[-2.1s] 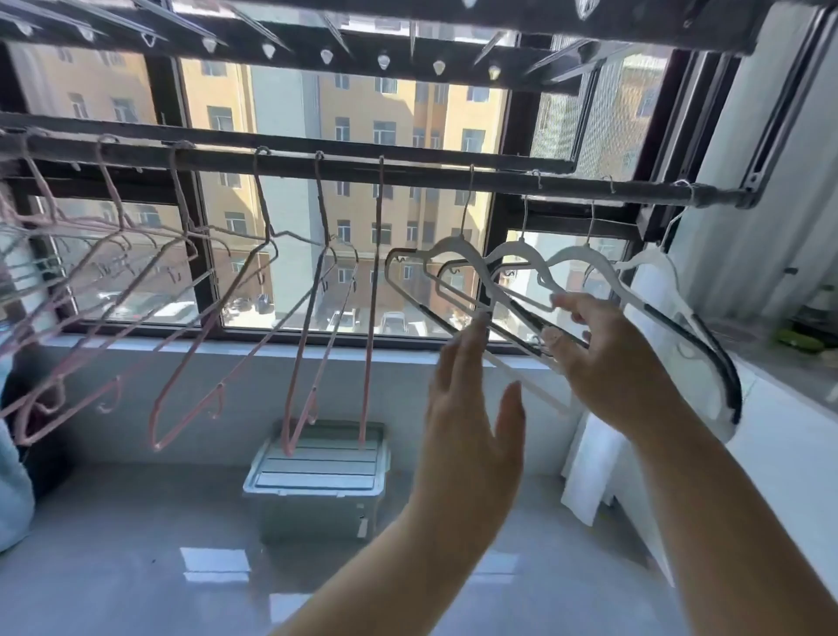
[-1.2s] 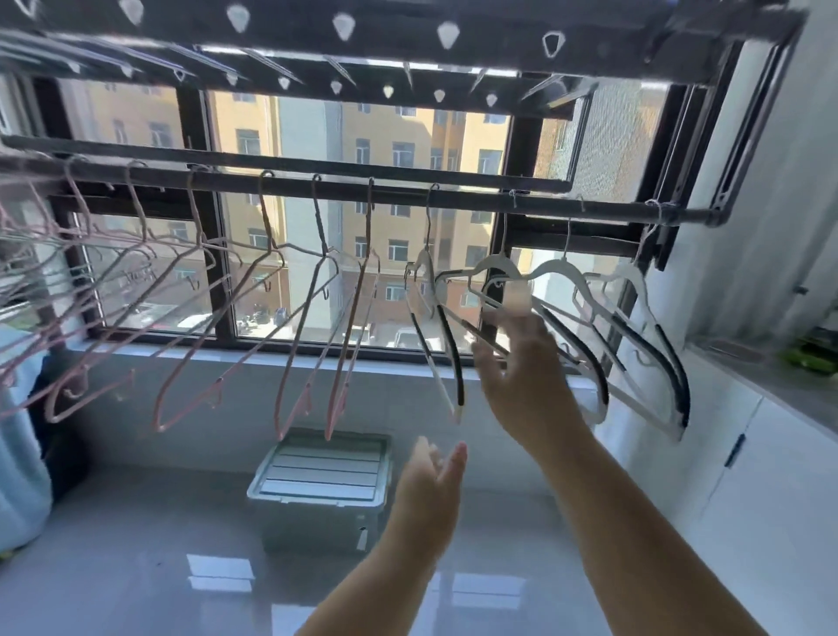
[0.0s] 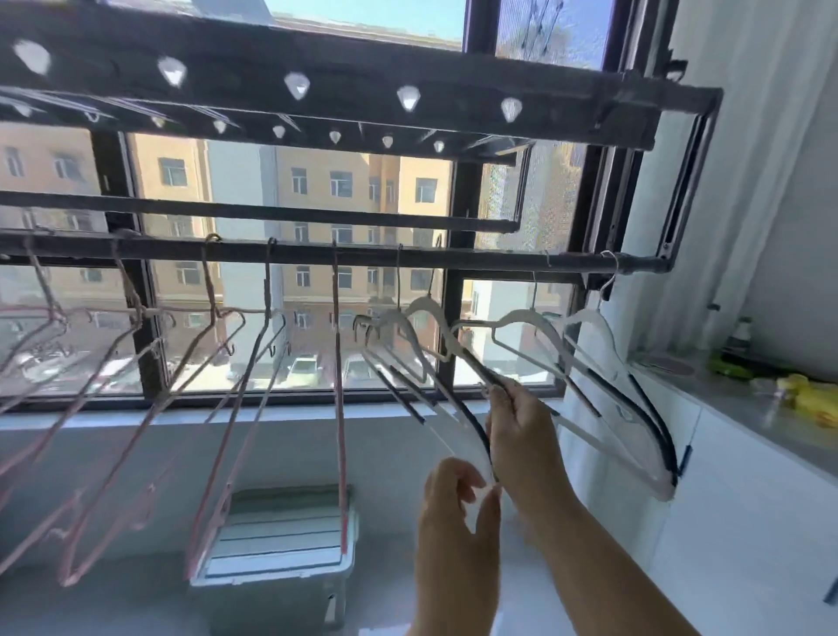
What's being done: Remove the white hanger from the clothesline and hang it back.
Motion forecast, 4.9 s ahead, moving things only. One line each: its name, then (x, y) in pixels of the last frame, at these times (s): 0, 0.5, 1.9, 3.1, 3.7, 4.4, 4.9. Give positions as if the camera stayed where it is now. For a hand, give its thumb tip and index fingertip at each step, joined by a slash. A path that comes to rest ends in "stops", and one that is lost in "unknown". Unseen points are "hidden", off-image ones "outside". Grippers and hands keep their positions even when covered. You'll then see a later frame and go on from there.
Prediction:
white hanger with black grips: (452, 361) (482, 439) (515, 600) (529, 362) (504, 394) stops
white hanger with black grips: (566, 387) (566, 387) (566, 387) (566, 387) (566, 387) (562, 376) (553, 443)
left hand: (494, 494)/(486, 495) (513, 545)/(490, 489) (499, 520)/(500, 506) (623, 404)/(607, 367) (601, 425)/(539, 380) (638, 475)/(584, 419) (569, 504)/(535, 443)
right hand: (496, 380)/(479, 385) (533, 435)/(532, 466) outside (622, 410)/(596, 418) (627, 423)/(604, 385) (595, 390)/(577, 401) (560, 439)/(563, 464)

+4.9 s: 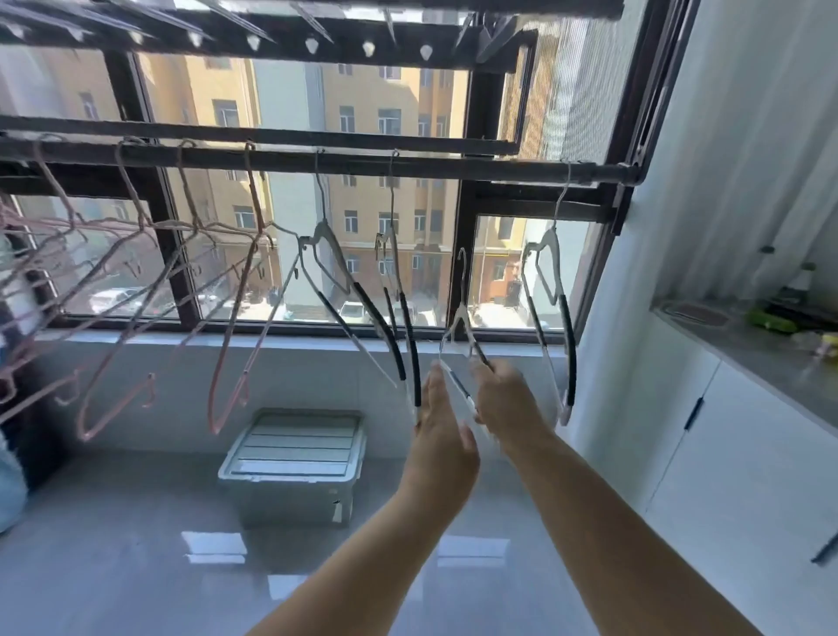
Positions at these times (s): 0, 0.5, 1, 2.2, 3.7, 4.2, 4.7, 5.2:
white hanger with black grips: (467, 361) (478, 487) (453, 482) (508, 328) (491, 305) (515, 304) (515, 290) (526, 314)
white hanger with black grips: (550, 312) (550, 312) (550, 312) (550, 312) (556, 293) (567, 304) stops
left hand: (461, 415)/(437, 356) (446, 417)/(434, 399) (434, 437)/(445, 431) (547, 385)/(518, 329) (528, 397)/(506, 335) (560, 389)/(540, 322) (570, 418)/(533, 348) (439, 417)/(414, 374)
right hand: (472, 356)/(468, 379) (569, 499)/(555, 500) (533, 539)/(529, 502) (556, 432)/(537, 386) (578, 322)/(568, 316) (559, 308)/(565, 264) (528, 323)/(519, 273) (395, 337)/(411, 318)

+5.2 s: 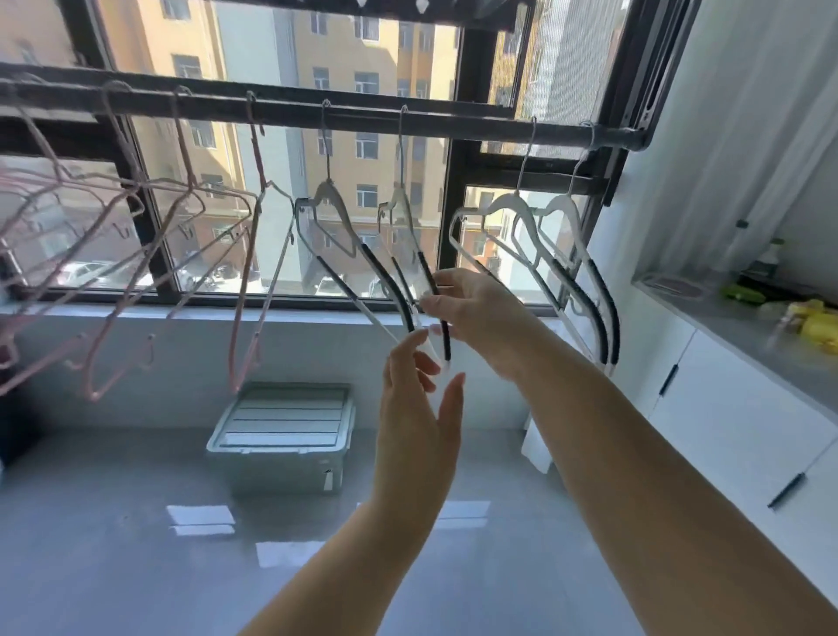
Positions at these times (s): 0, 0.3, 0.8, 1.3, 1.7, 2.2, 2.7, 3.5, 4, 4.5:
white hanger with black grips: (354, 262) (354, 262) (354, 262) (354, 262) (351, 252) (371, 261) (376, 262) (403, 269) stops
white hanger with black grips: (414, 269) (411, 260) (451, 269) (463, 265) (478, 273) stops
pink wire hanger: (259, 282) (259, 282) (259, 282) (259, 282) (259, 282) (259, 282) (259, 282) (262, 280) (289, 284) (270, 269)
left hand: (461, 373)/(437, 332) (459, 379)/(458, 341) (483, 380)/(488, 355) (455, 359)/(448, 337) (432, 356)/(412, 320) (427, 361)/(420, 329) (430, 366)/(421, 331) (261, 368)/(227, 305) (292, 382)/(263, 311) (160, 376)/(130, 311)
right hand: (414, 298)/(425, 281) (429, 276)/(413, 286) (468, 277)/(448, 283) (468, 285)/(493, 271) (362, 268)/(374, 250) (403, 268)/(386, 260) (405, 267)/(392, 272) (241, 264)/(227, 262) (272, 256)/(252, 260) (208, 239)/(233, 193)

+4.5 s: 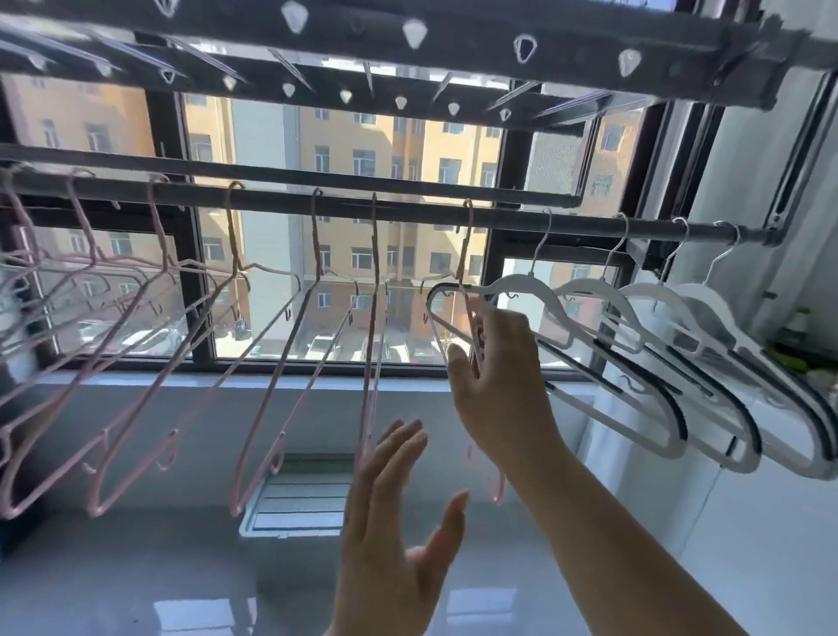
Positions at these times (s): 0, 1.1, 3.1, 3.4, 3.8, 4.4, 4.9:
pink wire hanger: (465, 361) (476, 374) stops
pink wire hanger: (372, 380) hidden (416, 377) stops
pink wire hanger: (288, 387) (288, 387) (323, 349) (331, 350) (312, 342) (310, 375) (310, 375)
pink wire hanger: (181, 380) (181, 380) (181, 380) (181, 380) (181, 380) (213, 360) (244, 363)

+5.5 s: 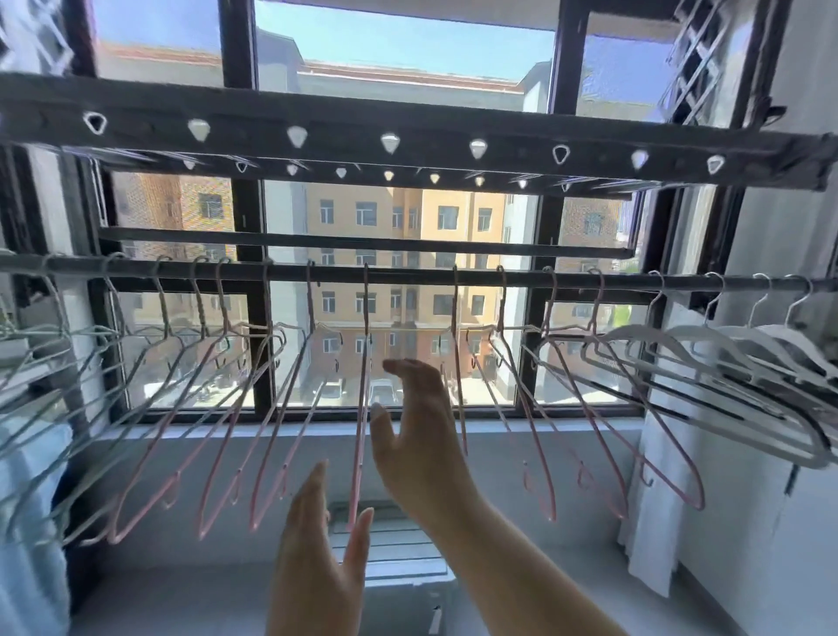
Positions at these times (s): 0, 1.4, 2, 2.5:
pink wire hanger: (361, 420) (396, 406) (396, 413) (396, 413)
pink wire hanger: (285, 422) (285, 422) (285, 424) (323, 413)
left hand: (384, 501)/(328, 449) (329, 508)/(297, 446) (263, 532)/(268, 492) (314, 516)/(318, 481)
right hand: (377, 400)/(382, 352) (372, 419)/(402, 388) (259, 459)/(277, 428) (310, 441)/(309, 415)

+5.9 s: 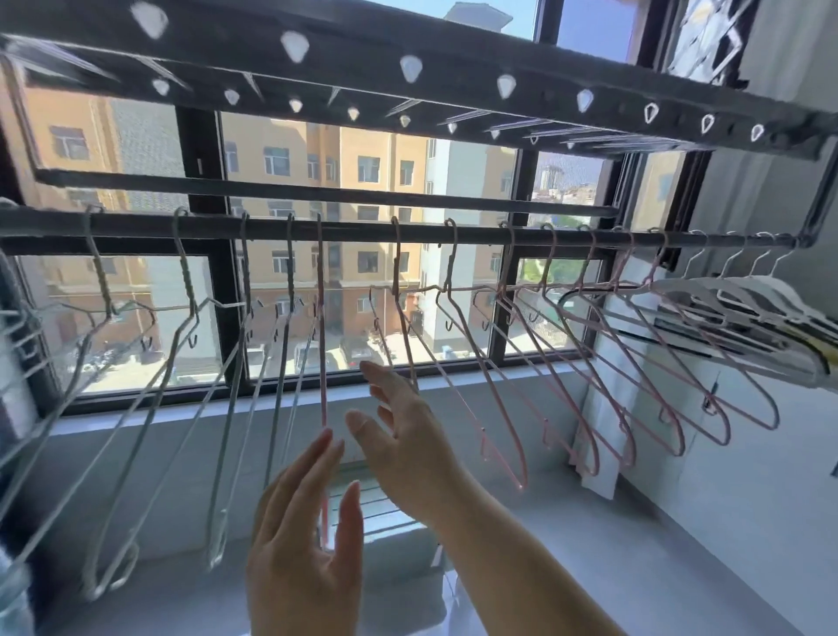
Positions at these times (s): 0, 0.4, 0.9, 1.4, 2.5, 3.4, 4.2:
pink wire hanger: (323, 387) (327, 384) (352, 384) (364, 384) (360, 392) stops
green wire hanger: (281, 393) (281, 393) (281, 393) (281, 393) (326, 393) (317, 398) (317, 398)
left hand: (325, 482)/(307, 425) (343, 521)/(324, 459) (369, 509)/(358, 440) (394, 518)/(371, 448) (328, 540)/(313, 467) (226, 585)/(215, 515) (244, 556)/(237, 504)
right hand: (343, 407)/(355, 352) (300, 441)/(304, 403) (337, 429)/(339, 383) (346, 421)/(360, 380) (316, 430)/(315, 373) (220, 460)/(236, 372) (218, 435)/(253, 379)

